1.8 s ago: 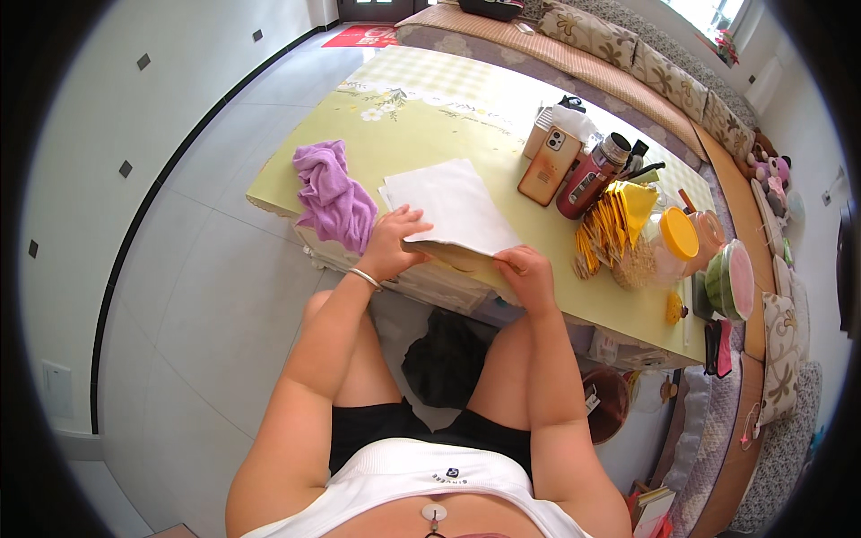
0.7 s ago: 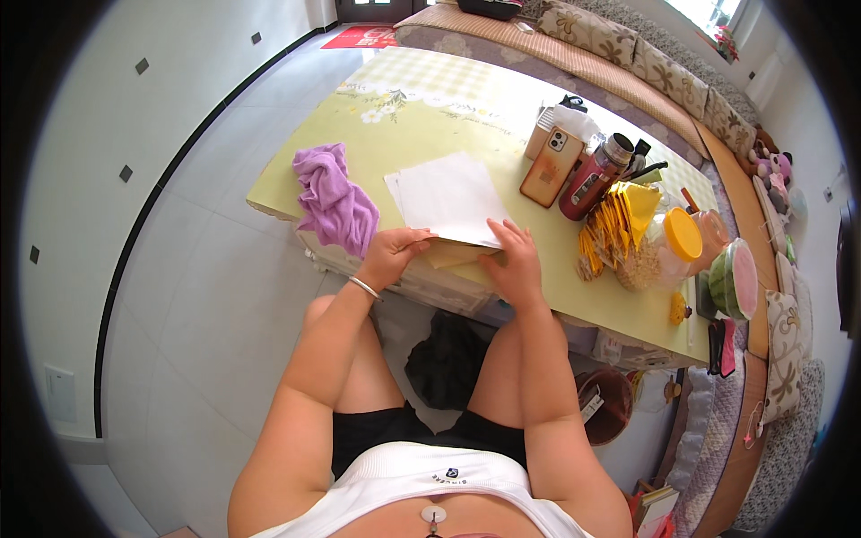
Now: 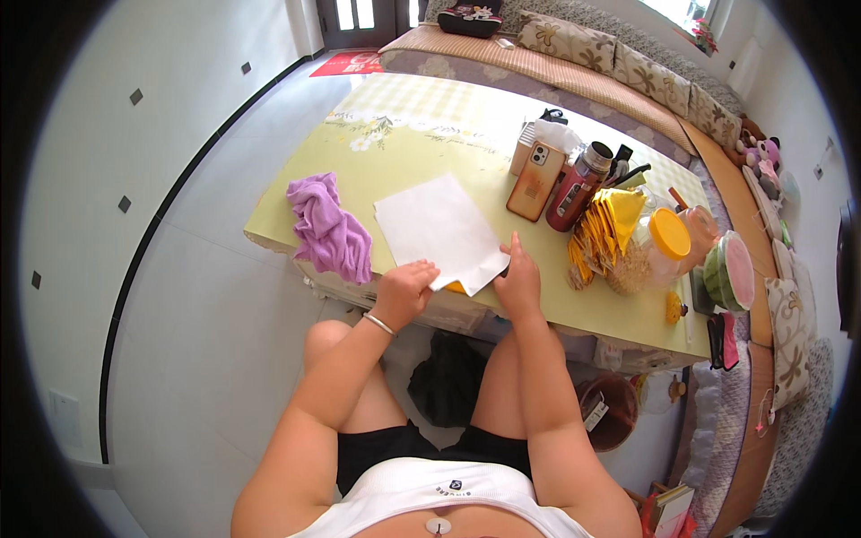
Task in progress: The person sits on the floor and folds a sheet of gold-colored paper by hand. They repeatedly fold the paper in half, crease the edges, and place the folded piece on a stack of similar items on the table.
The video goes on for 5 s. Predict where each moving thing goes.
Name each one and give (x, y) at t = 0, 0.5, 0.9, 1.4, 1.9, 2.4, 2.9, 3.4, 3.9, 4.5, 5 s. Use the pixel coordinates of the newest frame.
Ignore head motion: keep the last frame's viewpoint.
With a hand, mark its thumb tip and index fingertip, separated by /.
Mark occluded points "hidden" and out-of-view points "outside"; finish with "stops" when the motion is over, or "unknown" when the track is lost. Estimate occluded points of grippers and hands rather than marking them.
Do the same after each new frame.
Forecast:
gold foil paper sheet with white back: (444, 235) (449, 245) (454, 237) (462, 248) stops
stack of white-backed paper sheets: (433, 231) (447, 241) (454, 232) (464, 248) (465, 256) stops
left hand: (429, 286)/(438, 269) (409, 291)/(430, 274) (415, 276)/(432, 266) (435, 292)/(431, 286) (421, 280)/(425, 271) (418, 267)/(419, 269) (418, 265)/(409, 269) (416, 270)/(418, 268) (423, 263)/(411, 272) (420, 263)/(411, 271) (446, 293)/(456, 261)
right hand: (500, 271)/(516, 232) (512, 279)/(506, 258) (497, 291)/(504, 244) (492, 309)/(490, 286) (492, 289)/(491, 281) (502, 277)/(496, 279) (502, 286)/(500, 278) (503, 265)/(507, 267) (502, 256)/(511, 265) (503, 257)/(512, 263) (501, 257)/(515, 249)

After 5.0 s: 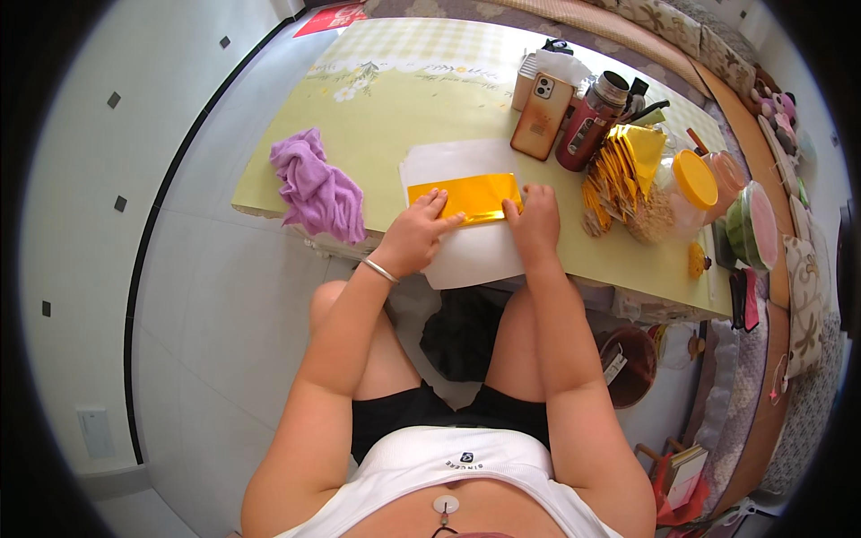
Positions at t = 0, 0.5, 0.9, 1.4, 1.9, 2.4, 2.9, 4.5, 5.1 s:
gold foil paper sheet with white back: (464, 198) (462, 201) (459, 202) (458, 202) (465, 200) (468, 207) (469, 213) (475, 217) (481, 218)
left hand: (449, 244)/(459, 208) (444, 258)/(429, 205) (419, 205)/(406, 179) (415, 202)/(415, 192) (414, 191)/(417, 194) (425, 200)/(422, 208) (426, 208)/(414, 211) (451, 241)/(435, 201) (472, 223)/(476, 214)
right hand: (508, 201)/(523, 192) (481, 236)/(510, 195) (506, 204)/(513, 183) (508, 197)/(515, 181) (510, 187)/(507, 194) (514, 197)/(516, 206) (517, 214)/(524, 218) (517, 230)/(518, 215) (513, 216)/(518, 217)

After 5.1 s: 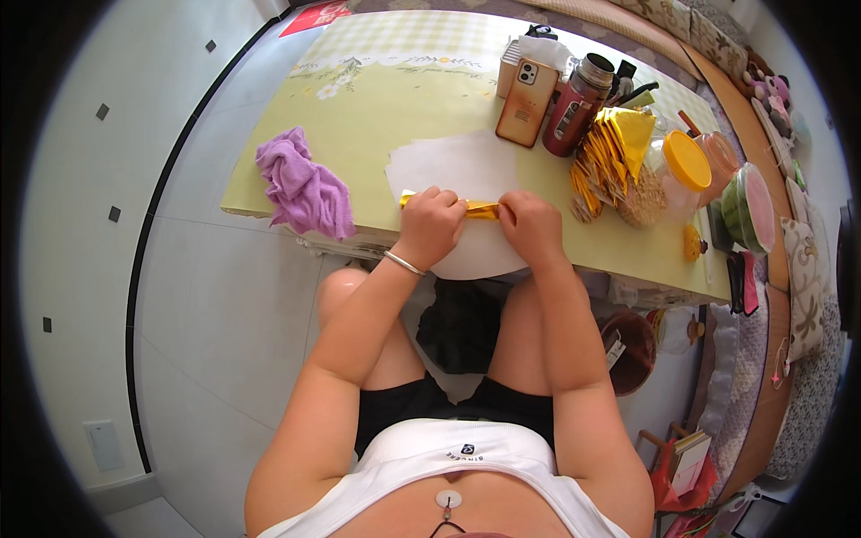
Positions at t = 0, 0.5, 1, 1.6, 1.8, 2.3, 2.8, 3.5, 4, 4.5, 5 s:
gold foil paper sheet with white back: (468, 208) (442, 188) (447, 185) (437, 167) (449, 176) (453, 174) (457, 180) hidden hidden hidden hidden
gold foil paper sheet with white back: (468, 226) (466, 204) (466, 206) (454, 190) (453, 190) (444, 186) (447, 199) (443, 197) (441, 190) stops
left hand: (458, 214)/(462, 204) (427, 207)/(431, 195) (451, 212)/(440, 192) (471, 249)/(472, 218) (460, 243)/(459, 231) (427, 220)/(430, 209) (422, 231)/(417, 228) (413, 200)/(404, 207) (438, 200)/(425, 183) (468, 232)/(443, 182) (468, 231)/(445, 182)
right hand: (500, 205)/(504, 205) (505, 216)/(494, 187) (531, 199)/(533, 179) (518, 196)/(513, 188) (522, 198)/(518, 182) (511, 225)/(511, 216) (498, 225)/(502, 221) (482, 185)/(490, 187) (476, 180)/(484, 183) stops

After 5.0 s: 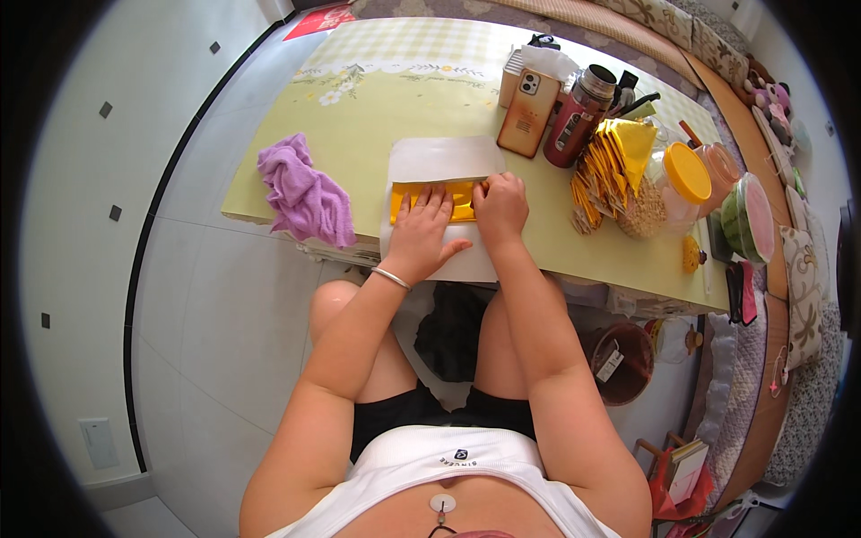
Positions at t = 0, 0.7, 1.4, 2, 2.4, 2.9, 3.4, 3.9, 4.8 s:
gold foil paper sheet with white back: (448, 199) (447, 194) (446, 195) (430, 199) (430, 196) (432, 196) (432, 195) (432, 196) (445, 204)
left hand: (468, 242)/(446, 192) (463, 250)/(453, 201) (429, 219)/(428, 208) (442, 221)/(433, 222) (443, 224)/(433, 229) (442, 221)/(433, 230) (442, 220)/(434, 229) (432, 228)/(426, 230) (406, 228)/(404, 222)
right hand: (477, 185)/(485, 187) (445, 246)/(458, 199) (487, 214)/(482, 208) (470, 212)/(477, 211) (463, 206)/(471, 197) (442, 276)/(453, 212) (452, 280)/(453, 216) (449, 278)/(439, 219) (447, 237)/(457, 231)

